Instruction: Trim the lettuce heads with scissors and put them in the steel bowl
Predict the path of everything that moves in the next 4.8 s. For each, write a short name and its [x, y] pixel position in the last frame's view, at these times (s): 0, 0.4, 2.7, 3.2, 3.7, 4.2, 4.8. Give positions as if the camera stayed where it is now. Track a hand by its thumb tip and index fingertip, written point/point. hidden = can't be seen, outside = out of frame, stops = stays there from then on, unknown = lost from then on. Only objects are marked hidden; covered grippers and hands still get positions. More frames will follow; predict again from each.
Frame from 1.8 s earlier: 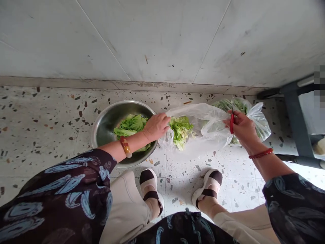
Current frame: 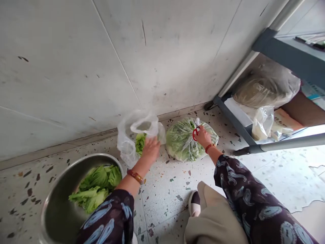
red-handled scissors: [196, 132] [204, 144] [206, 176] [212, 166] stops
plastic bag full of lettuce: [189, 140] [192, 141] [187, 160] [188, 158] [188, 157] [186, 159] [184, 159]
left hand: [157, 153]/[162, 146] [163, 154]/[166, 148] [182, 158]/[180, 157] [180, 149]/[180, 149] [181, 150]/[182, 151] [182, 153]/[181, 154] [179, 151]/[178, 154]
right hand: [194, 134]/[198, 128] [198, 142]/[201, 138] [211, 172]/[207, 171] [195, 168]/[196, 165] [202, 164]/[206, 167] [183, 153]/[181, 154] [181, 152]/[181, 152]

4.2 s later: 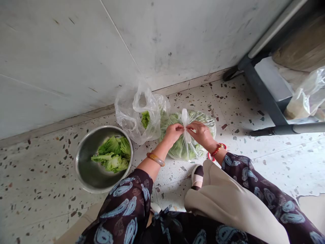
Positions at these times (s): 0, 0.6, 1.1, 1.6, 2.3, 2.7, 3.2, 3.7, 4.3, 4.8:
left hand: [186, 129]/[185, 130] [183, 127]/[183, 130] [184, 127]/[185, 129] [184, 129]/[186, 129] [182, 135]/[184, 136] [182, 135]/[185, 136] [182, 133]/[185, 133] [185, 132]/[184, 131] stops
right hand: [187, 129]/[186, 130] [186, 128]/[185, 128] [189, 127]/[188, 130] [188, 130]/[187, 132] [188, 135]/[187, 138] [191, 138]/[190, 141] [190, 133]/[185, 129] [189, 131]/[187, 127] [187, 129]/[188, 123] [187, 134]/[187, 125]

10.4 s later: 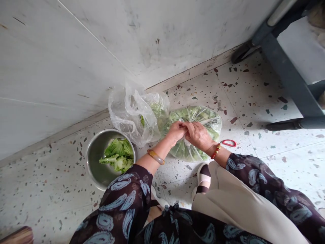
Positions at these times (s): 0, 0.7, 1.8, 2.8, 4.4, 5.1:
plastic bag full of lettuce: [195, 133] [195, 133] [195, 134] [194, 134] [190, 139] [191, 137]
left hand: [189, 130]/[187, 128] [190, 131]/[186, 127] [188, 134]/[185, 127] [182, 130]/[184, 129] [182, 130]/[182, 134] [167, 149]/[174, 144]
right hand: [190, 131]/[183, 127] [191, 131]/[185, 128] [193, 136]/[190, 130] [197, 137]/[194, 136] [191, 150]/[190, 152] [196, 132]/[192, 119]

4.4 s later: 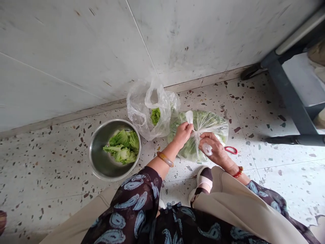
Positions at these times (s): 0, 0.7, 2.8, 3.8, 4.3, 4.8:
plastic bag full of lettuce: [201, 136] [201, 135] [199, 125] [198, 128] stops
left hand: [193, 127]/[193, 131] [177, 142]/[184, 139] [179, 154]/[185, 144] [180, 159]/[179, 153] [175, 163]/[177, 162] [177, 165]/[179, 157]
right hand: [201, 145]/[200, 146] [205, 131]/[203, 119] unknown

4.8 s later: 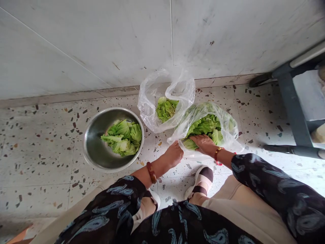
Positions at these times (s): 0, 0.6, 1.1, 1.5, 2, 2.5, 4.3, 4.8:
red-handled scissors: [218, 162] [218, 162] [218, 162] [218, 162] [218, 162] [218, 162] hidden [259, 139]
whole lettuce head: [196, 140] [207, 131] [202, 136] [199, 138] [205, 133] [199, 124] [145, 145] [147, 141]
left hand: [179, 161]/[181, 154] [193, 136]/[190, 125] [201, 123]/[201, 121] [194, 123]/[204, 130] [203, 142]/[198, 117] [196, 136]/[197, 103] [148, 145]/[156, 132] [149, 138]/[158, 128]
right hand: [197, 148]/[190, 139] [214, 133]/[211, 120] [217, 121]/[206, 125] [216, 120]/[207, 118] [210, 137]/[200, 119] [208, 136]/[197, 103] unknown

